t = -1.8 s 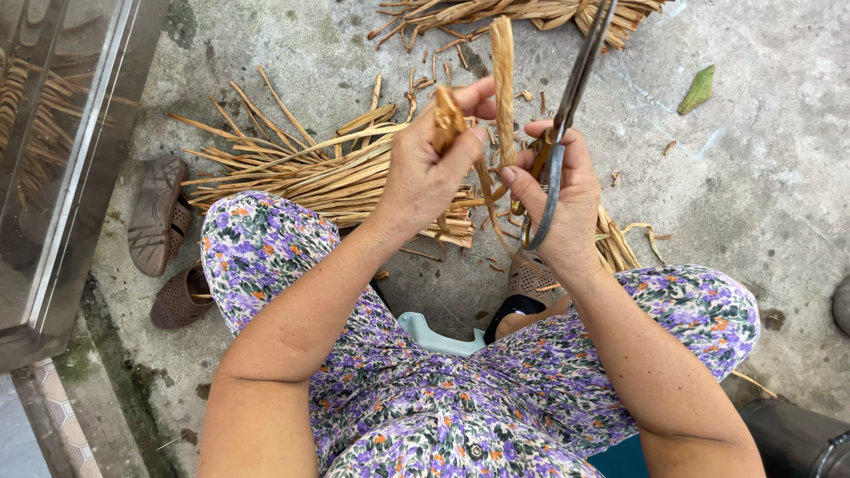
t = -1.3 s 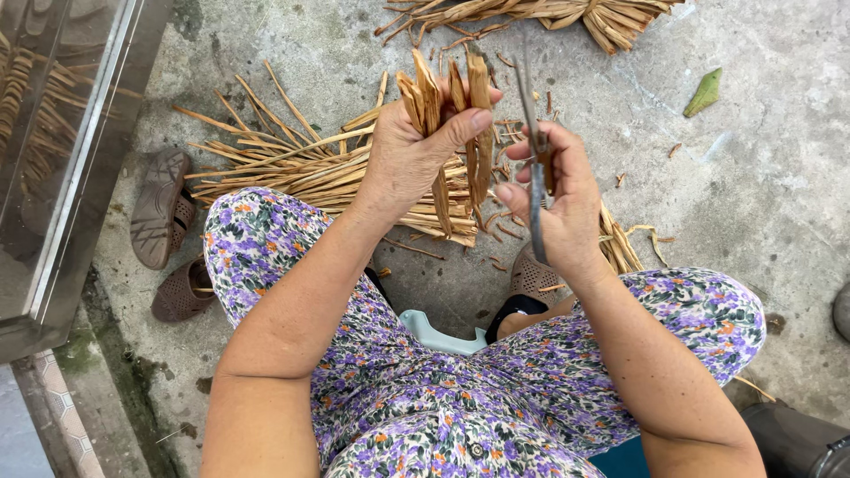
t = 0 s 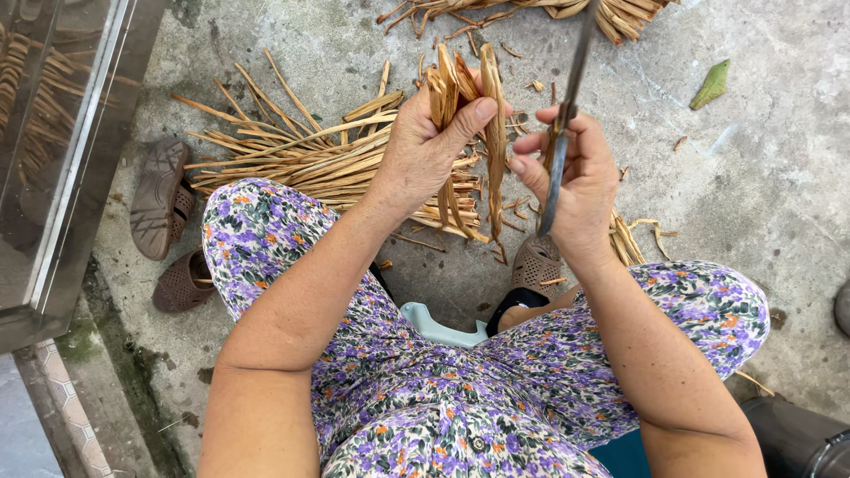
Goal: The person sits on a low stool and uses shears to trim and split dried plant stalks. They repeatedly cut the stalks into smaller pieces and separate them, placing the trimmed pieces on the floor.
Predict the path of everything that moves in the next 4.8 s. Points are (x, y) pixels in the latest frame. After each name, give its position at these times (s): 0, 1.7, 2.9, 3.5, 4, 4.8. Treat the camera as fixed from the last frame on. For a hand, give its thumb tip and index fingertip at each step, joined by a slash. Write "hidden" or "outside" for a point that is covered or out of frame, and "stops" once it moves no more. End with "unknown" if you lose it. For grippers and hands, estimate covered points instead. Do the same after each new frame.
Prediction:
large metal shears: (564, 117) hidden (848, 175) (623, 52) (654, 71) (625, 86)
bunch of dried stalks with reddish streaks: hidden hidden hidden (404, 142) (426, 52) (499, 145)
left hand: (486, 107)/(498, 95) (403, 115)/(387, 102) (407, 150)/(402, 134) (427, 160)/(413, 136) (456, 57)/(459, 56) (528, 156)/(545, 128)
right hand: (509, 162)/(540, 117) (771, 230)/(808, 210) (780, 169)/(823, 122) (579, 94)/(602, 54) (619, 80)/(641, 42) (564, 140)/(593, 77)

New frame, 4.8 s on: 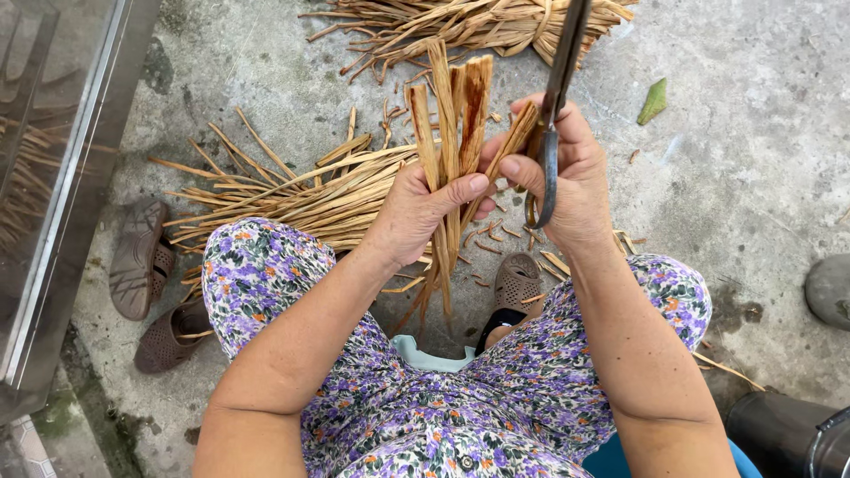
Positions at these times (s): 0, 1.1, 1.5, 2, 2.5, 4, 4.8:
large metal shears: (550, 113) (577, 116) (509, 151) (485, 172) (485, 159) (542, 140) (477, 165)
bunch of dried stalks with reddish streaks: (452, 173) (449, 183) (426, 170) (421, 166) (426, 166) (448, 185) (420, 167)
left hand: (478, 180)/(491, 154) (476, 186)/(490, 177) (451, 158)/(448, 145) (447, 156)/(448, 140) (450, 156)/(453, 143) (485, 191)/(476, 168) (445, 155)/(450, 142)
right hand: (506, 163)/(524, 108) (518, 155)/(545, 107) (469, 192)/(491, 133) (451, 210)/(474, 147) (456, 204)/(473, 171) (485, 171)/(515, 134) (444, 207)/(473, 158)

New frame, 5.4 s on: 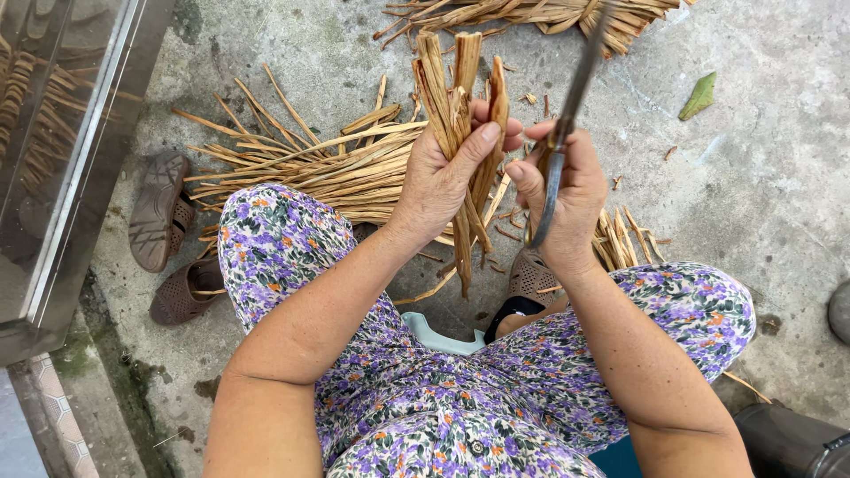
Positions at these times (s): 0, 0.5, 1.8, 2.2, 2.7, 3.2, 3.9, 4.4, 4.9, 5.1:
large metal shears: (563, 130) (582, 133) (604, 117) (517, 139) (513, 143) (567, 148) (587, 120) (600, 126) (603, 123) (589, 129)
bunch of dried stalks with reddish streaks: (464, 149) (502, 156) (479, 167) (461, 151) (466, 160) (465, 159) (496, 174) (490, 170) stops
left hand: (488, 132)/(494, 120) (528, 177)/(526, 119) (510, 156)/(519, 145) (481, 126)/(476, 113) (488, 133)/(483, 124) (498, 133)/(488, 117) (505, 152)/(518, 125) (511, 159)/(512, 139) (516, 161)/(502, 141) (519, 163)/(504, 146)
right hand: (506, 166)/(532, 138) (520, 161)/(556, 128) (540, 142)/(574, 104) (476, 179)/(524, 118) (474, 179)/(505, 135) (501, 167)/(537, 131) (527, 153)/(557, 117) (530, 152)/(565, 118) (537, 146)/(570, 113) (530, 153)/(562, 118)

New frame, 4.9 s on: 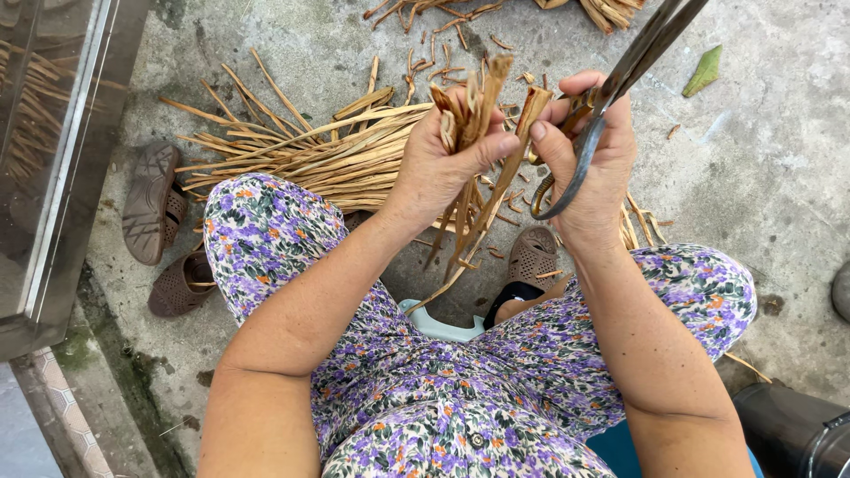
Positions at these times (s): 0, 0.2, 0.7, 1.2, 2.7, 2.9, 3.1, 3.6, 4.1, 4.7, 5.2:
large metal shears: (600, 98) (586, 105) (512, 124) (507, 127) (537, 132) (537, 134) (533, 134) (543, 120) (615, 86) (604, 102) (599, 101)
bunch of dried stalks with reddish streaks: (478, 149) (479, 152) (452, 134) (451, 134) (451, 140) (444, 141) (435, 138) (435, 133) (501, 170) (484, 159) (476, 159)
left hand: (510, 142)/(494, 121) (512, 143)/(496, 126) (473, 111)/(477, 96) (474, 112)/(480, 101) (476, 129)/(487, 113) (468, 128)/(478, 115) (461, 125)/(473, 114) (464, 117)/(481, 101) (530, 197)/(539, 149) (516, 159)/(504, 141) (501, 149)/(506, 139)
right hand: (531, 125)/(565, 89) (524, 133)/(556, 94) (474, 169)/(518, 105) (463, 175)/(513, 114) (510, 184)/(515, 124) (516, 191)/(517, 135) (512, 189)/(513, 139) (511, 172)/(521, 118) (548, 126)/(582, 79) (518, 139)/(561, 87) (521, 134)/(558, 90)

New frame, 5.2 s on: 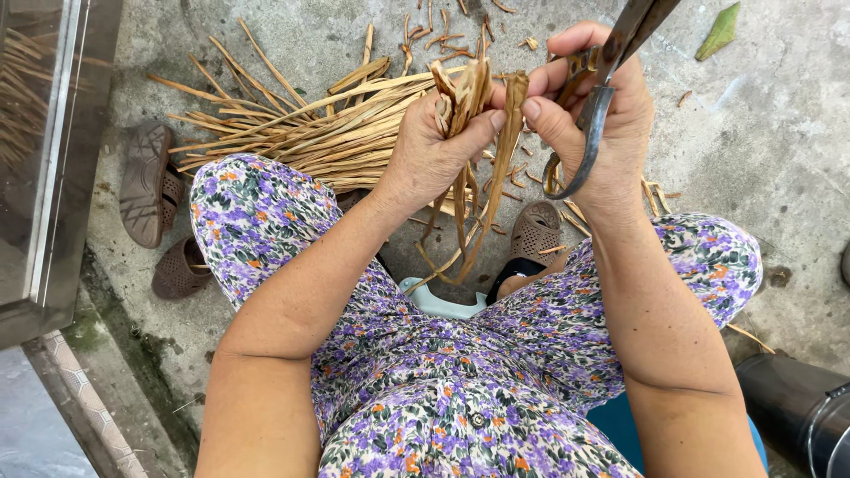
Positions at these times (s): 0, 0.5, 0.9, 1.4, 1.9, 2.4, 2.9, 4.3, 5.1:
large metal shears: (606, 64) (558, 81) (507, 95) (509, 90) (495, 94) (688, 148) (835, 189) (748, 158) (737, 121)
bunch of dried stalks with reddish streaks: (475, 130) (459, 118) (443, 112) (446, 109) (469, 101) (571, 100) hidden hidden hidden
single long pale stalk: (479, 220) (479, 220) (479, 220) (479, 220) (479, 220) (479, 220) (479, 220) (536, 155) hidden
left hand: (501, 119)/(507, 108) (485, 98)/(487, 85) (468, 78)/(470, 66) (464, 73)/(473, 52) (491, 108)/(488, 38) (494, 131)/(495, 115) (460, 154)/(459, 119) (524, 183)/(523, 168) (404, 170)/(400, 130)
right hand: (522, 102)/(562, 52) (498, 123)/(535, 62) (465, 146)/(504, 77) (466, 135)/(493, 94) (465, 113)/(485, 73) unknown

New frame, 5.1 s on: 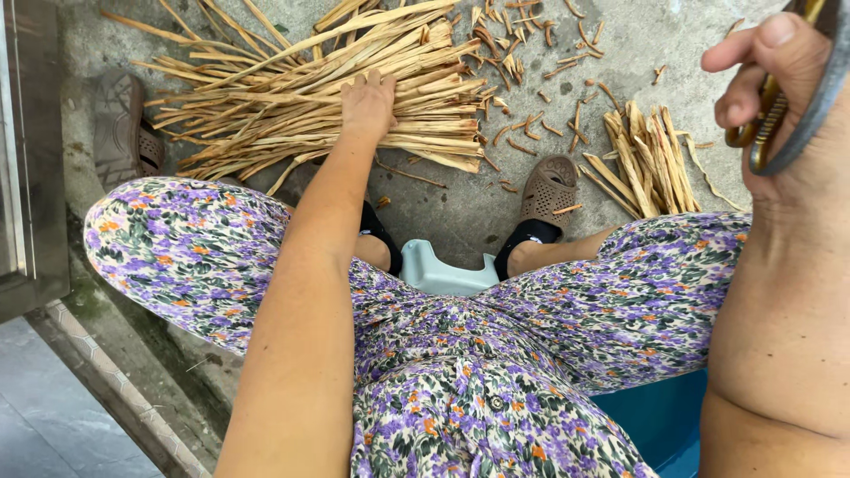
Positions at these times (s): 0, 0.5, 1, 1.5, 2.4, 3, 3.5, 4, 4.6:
large metal shears: (804, 80) (789, 33) outside outside outside outside outside outside outside
bunch of thick golden dried stalks: (379, 88) (405, 37) (488, 45) (509, 46) (528, 44) (521, 49) (481, 7) (468, 2) (478, 10)
left hand: (401, 124)/(396, 77) (419, 56)/(417, 27) (499, 90)/(518, 31) (524, 76)/(538, 48) (551, 54)/(562, 29) (561, 55)/(565, 29) outside outside outside
right hand: (771, 46)/(761, 51) (747, 11)/outside outside (640, 22)/outside outside outside (550, 44)/outside (486, 78)/outside (516, 52)/outside

